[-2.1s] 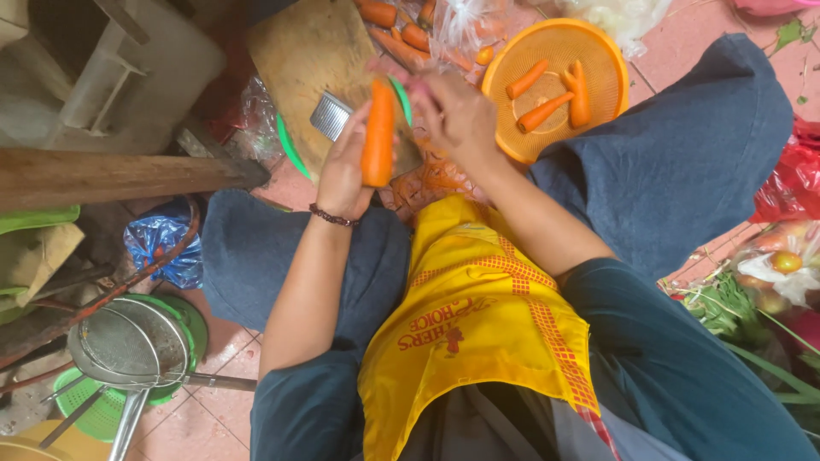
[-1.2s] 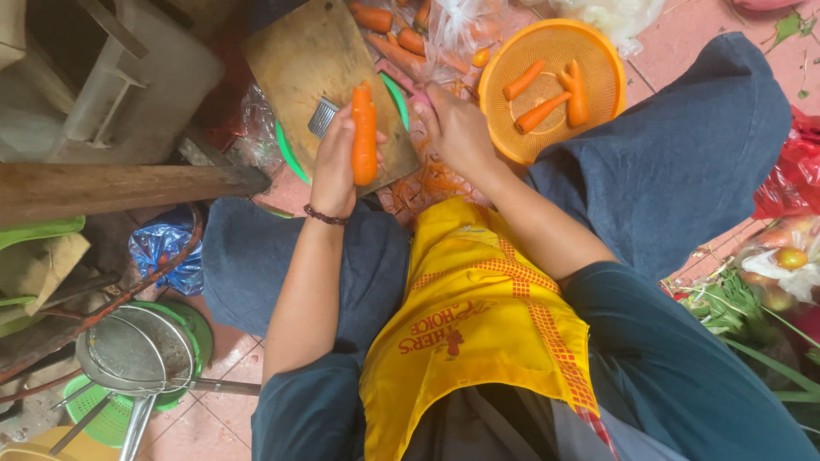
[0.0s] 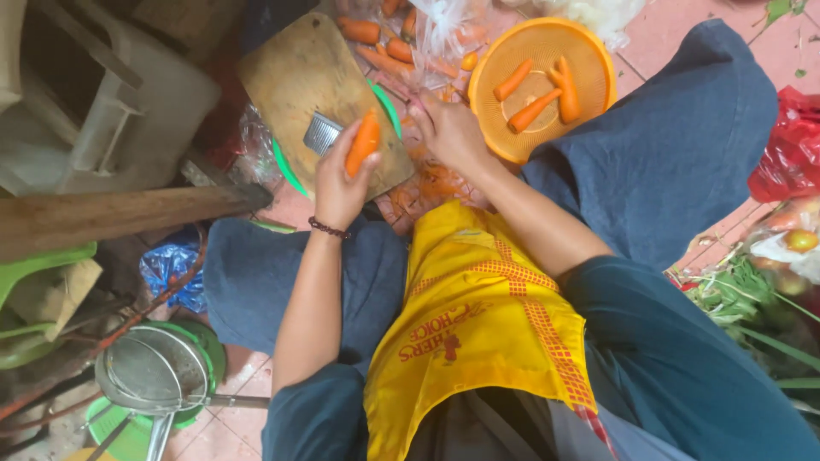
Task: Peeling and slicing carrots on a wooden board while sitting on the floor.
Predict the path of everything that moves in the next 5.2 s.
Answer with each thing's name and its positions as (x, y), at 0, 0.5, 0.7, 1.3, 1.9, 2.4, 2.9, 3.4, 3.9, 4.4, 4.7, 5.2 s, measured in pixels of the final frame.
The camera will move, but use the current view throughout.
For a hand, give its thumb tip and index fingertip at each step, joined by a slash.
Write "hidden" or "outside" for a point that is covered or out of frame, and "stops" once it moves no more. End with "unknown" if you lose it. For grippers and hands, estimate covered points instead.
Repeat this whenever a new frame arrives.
peeled carrot: (364, 142) (360, 154) (356, 143) (535, 81) (577, 84) stops
thick carrot: hidden hidden hidden hidden hidden hidden hidden outside (342, 123) (330, 133) (331, 132) (347, 129)
pink vegetable peeler: (407, 97) (406, 112) (395, 111) (540, 41) (393, 27) outside outside outside (352, 118) (357, 159) (354, 152) (374, 159)
left hand: (376, 156)/(357, 123) (363, 150)/(363, 121) (358, 147)/(353, 128) (330, 167)/(340, 138) (311, 147)/(310, 114) (300, 119)/(297, 86) (322, 105)/(314, 70) (320, 106)/(315, 73) (360, 140)/(331, 99) (304, 117)/(327, 106) (309, 114)/(323, 117) (328, 120)/(347, 117)
right hand: (408, 112)/(407, 88) (403, 118)/(407, 105) (386, 121)/(399, 111) (520, 64)/(533, 53) (398, 34)/(398, 22) outside outside outside (330, 134)/(339, 100) (369, 178)/(371, 162) (366, 166)/(369, 153) (384, 171)/(397, 169)

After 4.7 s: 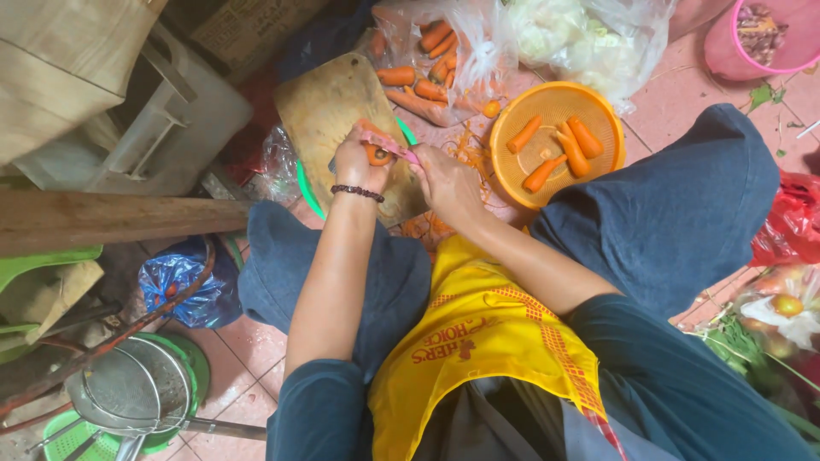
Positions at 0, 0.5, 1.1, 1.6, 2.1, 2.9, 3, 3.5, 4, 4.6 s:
thick carrot: (373, 143) (392, 138) (400, 154) (398, 157) (401, 164) (419, 178) (422, 182) (419, 179) stops
pink vegetable peeler: (402, 152) (419, 160) (435, 183) (425, 189) (440, 179) (449, 160) (459, 130) (456, 151) (452, 163) (454, 154)
left hand: (355, 125)/(368, 129) (377, 127)/(393, 128) (386, 139)/(407, 139) (384, 146)/(400, 146) (387, 151)/(403, 141) (408, 165)/(421, 163) (409, 167)/(424, 159) (406, 161)/(425, 148) (408, 163)/(422, 155) (400, 164)/(420, 151)
right hand: (412, 166)/(415, 155) (428, 171)/(438, 172) (444, 190)/(449, 192) (431, 198)/(443, 197) (444, 188)/(453, 188) (447, 166)/(455, 168) (465, 153)/(465, 148) (458, 158)/(465, 163) (460, 176)/(460, 162) (455, 165)/(460, 159)

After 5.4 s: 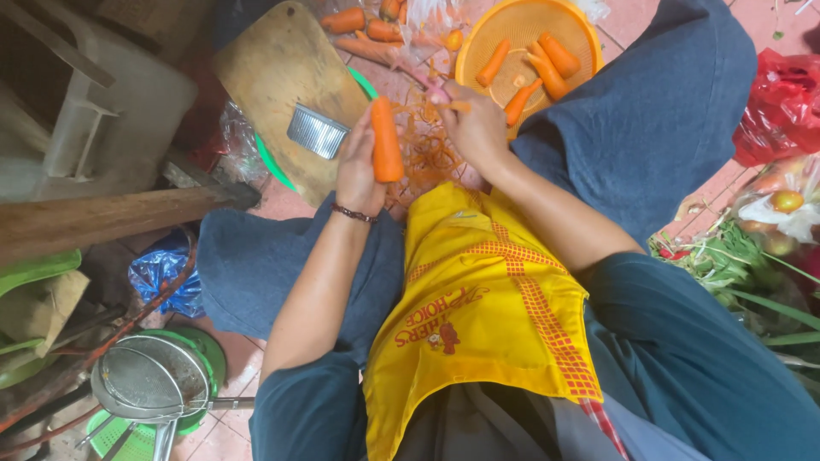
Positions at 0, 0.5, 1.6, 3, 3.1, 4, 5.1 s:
thick carrot: (386, 140) (405, 161) (409, 175) (395, 173) (393, 171) (397, 179) (390, 143)
pink vegetable peeler: (432, 88) (431, 127) (438, 137) (429, 176) (419, 198) (423, 115) (411, 27)
left hand: (368, 129)/(375, 105) (384, 151)/(389, 129) (390, 166)/(399, 145) (374, 164)/(401, 162) (374, 164)/(400, 165) (375, 167)/(399, 155) (387, 144)/(382, 131)
right hand: (432, 99)/(444, 101) (429, 139)/(437, 135) (440, 138)/(456, 141) (434, 173)/(446, 174) (424, 202)/(435, 196) (427, 123)/(434, 121) (420, 38)/(427, 23)

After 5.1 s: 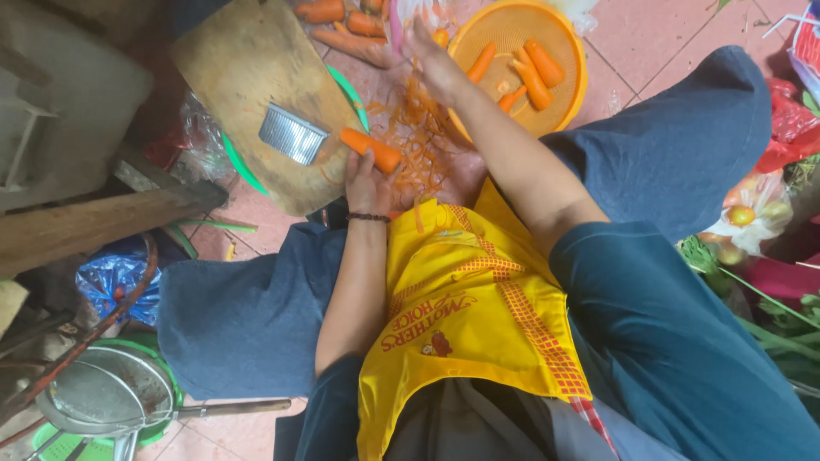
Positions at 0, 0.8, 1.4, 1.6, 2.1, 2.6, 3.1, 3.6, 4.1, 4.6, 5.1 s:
thick carrot: (372, 150) (440, 59) stops
slender peeled carrot: (511, 99) (511, 99) (511, 99) (511, 99) (511, 99) (511, 99) (511, 99) (511, 99) (463, 111) (356, 173) (343, 189)
pink vegetable peeler: (396, 26) (332, 54) (332, 54) (332, 54) (332, 54) (332, 54) (332, 54) hidden hidden hidden hidden
metal crinkle cutter: (292, 134) (292, 134) (292, 134) (292, 134) (292, 134) (252, 114) (400, 242) (433, 126) (436, 121) (354, 126) (363, 148)
wooden cutting board: (269, 102) (269, 102) (269, 102) (269, 102) (279, 138) (276, 133) (279, 136) (330, 138) (325, 140) (311, 142) (311, 142)
green plastic basin: (295, 131) (295, 131) (295, 131) (295, 131) (287, 150) (307, 147) (307, 143) (337, 131) stops
orange plastic colander: (515, 70) (515, 70) (515, 70) (518, 75) (459, 90) stops
left hand: (370, 153)/(365, 138) (171, 230)/(165, 191) (185, 221)/(183, 196) (215, 206)/(209, 189) (259, 179)/(240, 181) (290, 191)/(272, 192) (274, 189)/(229, 179) (321, 197)/(304, 193) (318, 199)/(309, 204) (365, 149)/(345, 123) (346, 179)/(319, 156)
right hand: (407, 41)/(414, 23) (401, 114)/(403, 84) (412, 187)/(401, 169) (449, 113)/(466, 90) (361, 139)/(357, 114) (277, 119)/(266, 111) (422, 236)/(404, 233) (423, 130)/(422, 125) (441, 112)/(443, 120) (368, 127)/(352, 128) (385, 162)/(382, 147)

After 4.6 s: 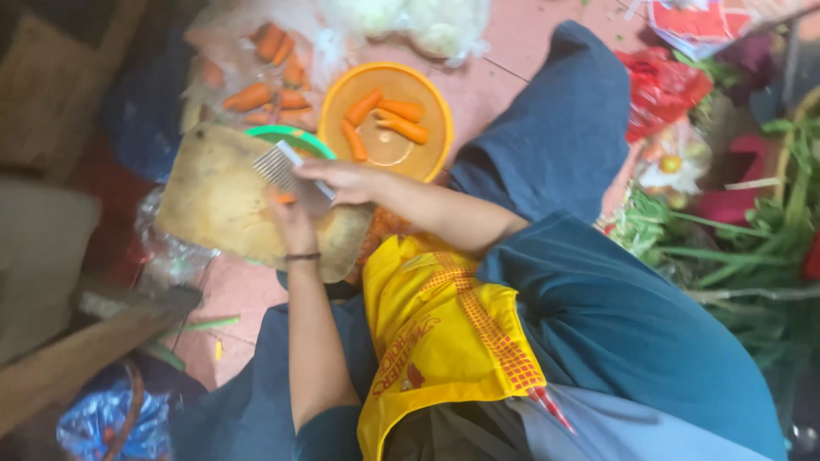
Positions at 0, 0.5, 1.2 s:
slender peeled carrot: (284, 199) (284, 223) (237, 259)
metal crinkle cutter: (290, 173) (306, 191) (294, 197)
left hand: (304, 190)/(281, 173) (298, 225)/(268, 210) (301, 227)/(285, 214)
right hand: (299, 168)/(286, 174) (326, 197)/(320, 186) (304, 213)/(291, 203)

